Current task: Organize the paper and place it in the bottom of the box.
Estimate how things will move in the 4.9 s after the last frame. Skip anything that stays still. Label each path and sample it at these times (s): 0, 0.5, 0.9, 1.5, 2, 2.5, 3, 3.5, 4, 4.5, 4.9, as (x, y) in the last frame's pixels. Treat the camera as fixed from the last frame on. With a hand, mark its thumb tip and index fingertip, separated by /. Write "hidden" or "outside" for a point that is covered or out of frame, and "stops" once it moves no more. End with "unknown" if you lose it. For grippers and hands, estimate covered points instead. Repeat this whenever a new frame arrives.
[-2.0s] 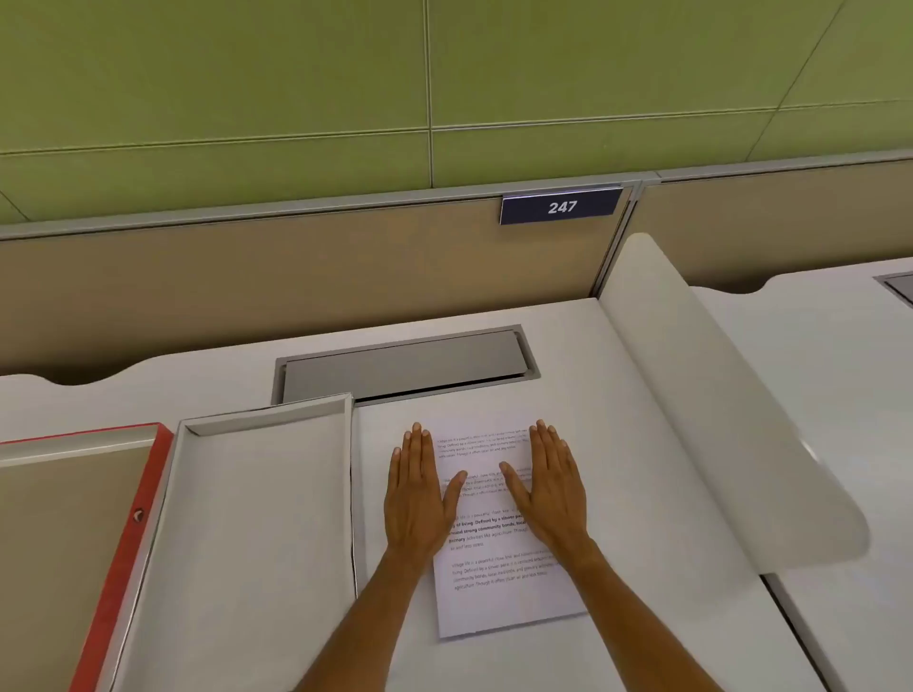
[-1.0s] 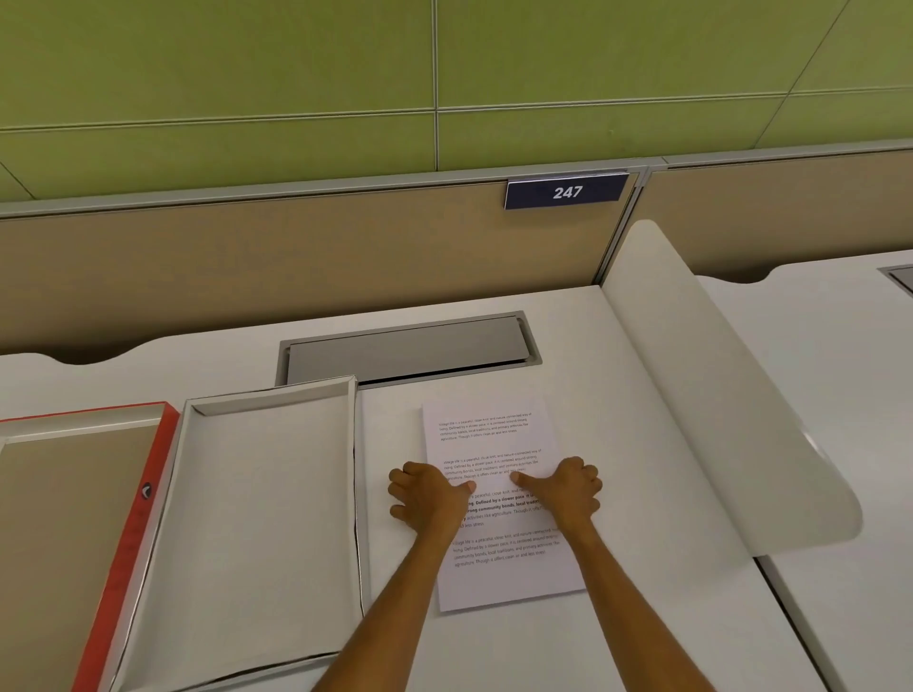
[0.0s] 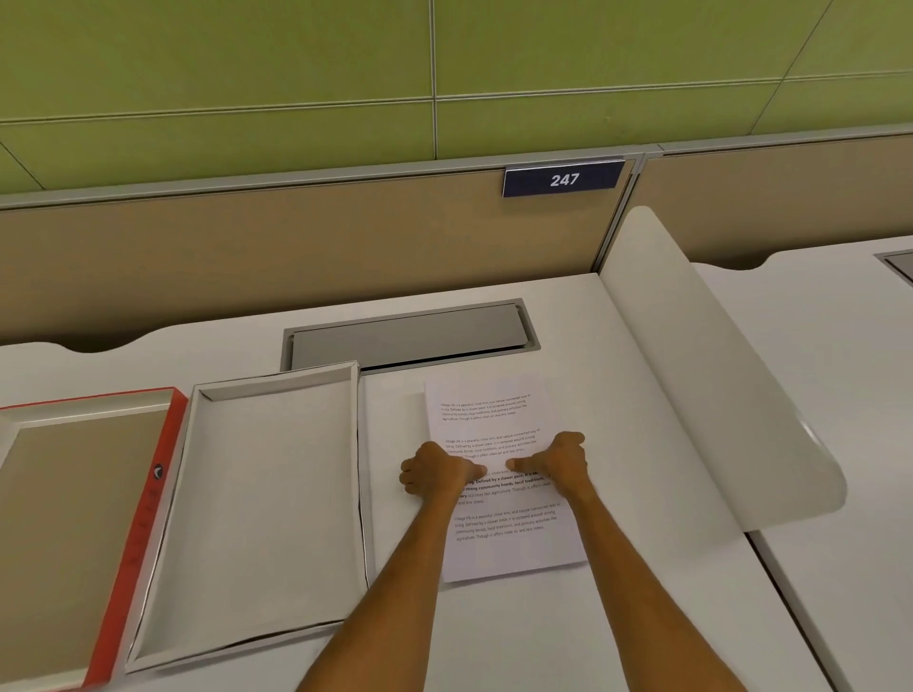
stack of printed white paper: (501, 471) (502, 469) (506, 437) (517, 420) (513, 421) (502, 418) (460, 436) (336, 473) (254, 491) (259, 490) (264, 490)
left hand: (487, 464)/(443, 461) (493, 468)/(451, 457) (489, 434)/(447, 424) (491, 425)/(451, 401) (485, 435)/(438, 401) (477, 404)/(446, 395) (433, 424)/(414, 413) (305, 464)/(288, 457) (234, 483)/(217, 476) (236, 479)/(225, 473) (240, 479)/(231, 474)
right hand: (506, 464)/(556, 445) (503, 464)/(552, 449) (524, 422)/(566, 408) (525, 424)/(573, 396) (527, 425)/(575, 389) (521, 407)/(565, 384) (480, 425)/(518, 407) (357, 460)/(395, 440) (280, 479)/(317, 455) (286, 478)/(313, 458) (292, 476)/(317, 457)

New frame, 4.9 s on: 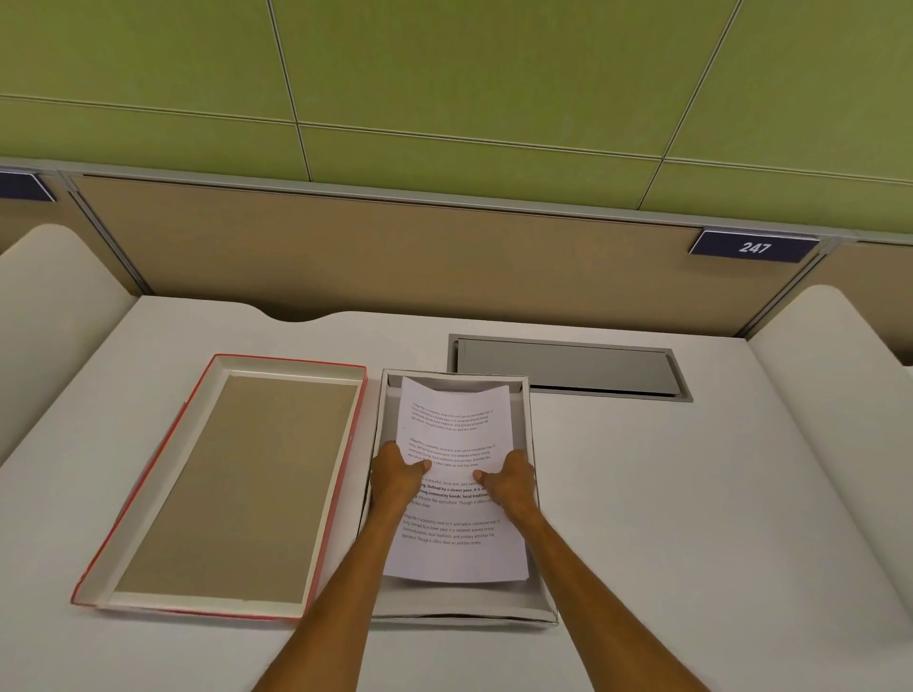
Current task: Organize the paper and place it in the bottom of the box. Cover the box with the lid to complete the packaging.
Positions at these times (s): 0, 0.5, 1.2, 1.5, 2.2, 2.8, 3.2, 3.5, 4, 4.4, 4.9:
red box lid: (244, 479) (244, 479) (244, 479) (244, 479) (244, 479) (244, 479) (244, 479) (244, 479) (244, 479) (238, 485) (261, 466)
left hand: (428, 463)/(415, 457) (427, 477)/(408, 460) (432, 476)/(400, 463) (435, 477)/(402, 465) (471, 569)/(463, 558) (466, 567)/(458, 559) (465, 565)/(458, 554) (433, 565)/(435, 559) (157, 507)/(125, 505) (131, 514)/(112, 514) (197, 465)/(140, 439)
right hand: (475, 471)/(499, 459) (470, 484)/(508, 460) (487, 478)/(511, 465) (485, 477)/(508, 465) (458, 402)/(463, 386) (445, 414)/(451, 396) (444, 417)/(450, 394) (444, 414)/(449, 383) (311, 479)/(334, 465) (332, 501)/(340, 469) (194, 427)/(224, 434)

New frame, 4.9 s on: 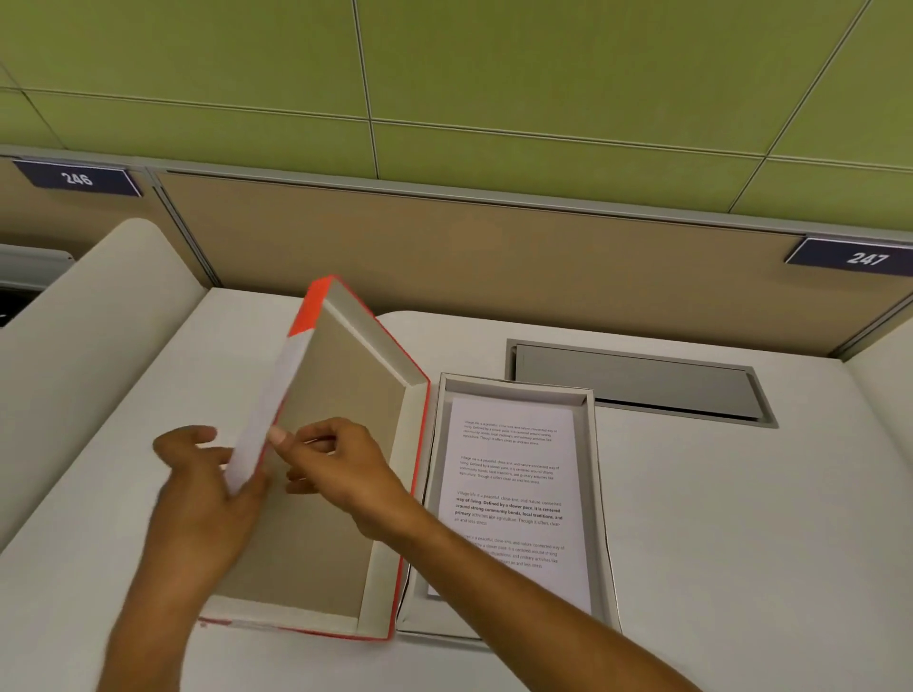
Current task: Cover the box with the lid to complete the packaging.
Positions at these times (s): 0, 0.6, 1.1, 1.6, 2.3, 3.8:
red box lid: (325, 468) (391, 454) (493, 489) (521, 501) (517, 501) (513, 507)
left hand: (272, 470)/(220, 439) (340, 456)/(343, 482) (402, 452)/(404, 435) (438, 464)/(423, 436) (439, 461)/(423, 437) (490, 480)/(462, 441)
right hand: (272, 432)/(296, 437) (384, 433)/(389, 409) (609, 455)/(602, 455) (645, 506)/(623, 481) (627, 496)/(611, 482) (543, 494)/(575, 455)

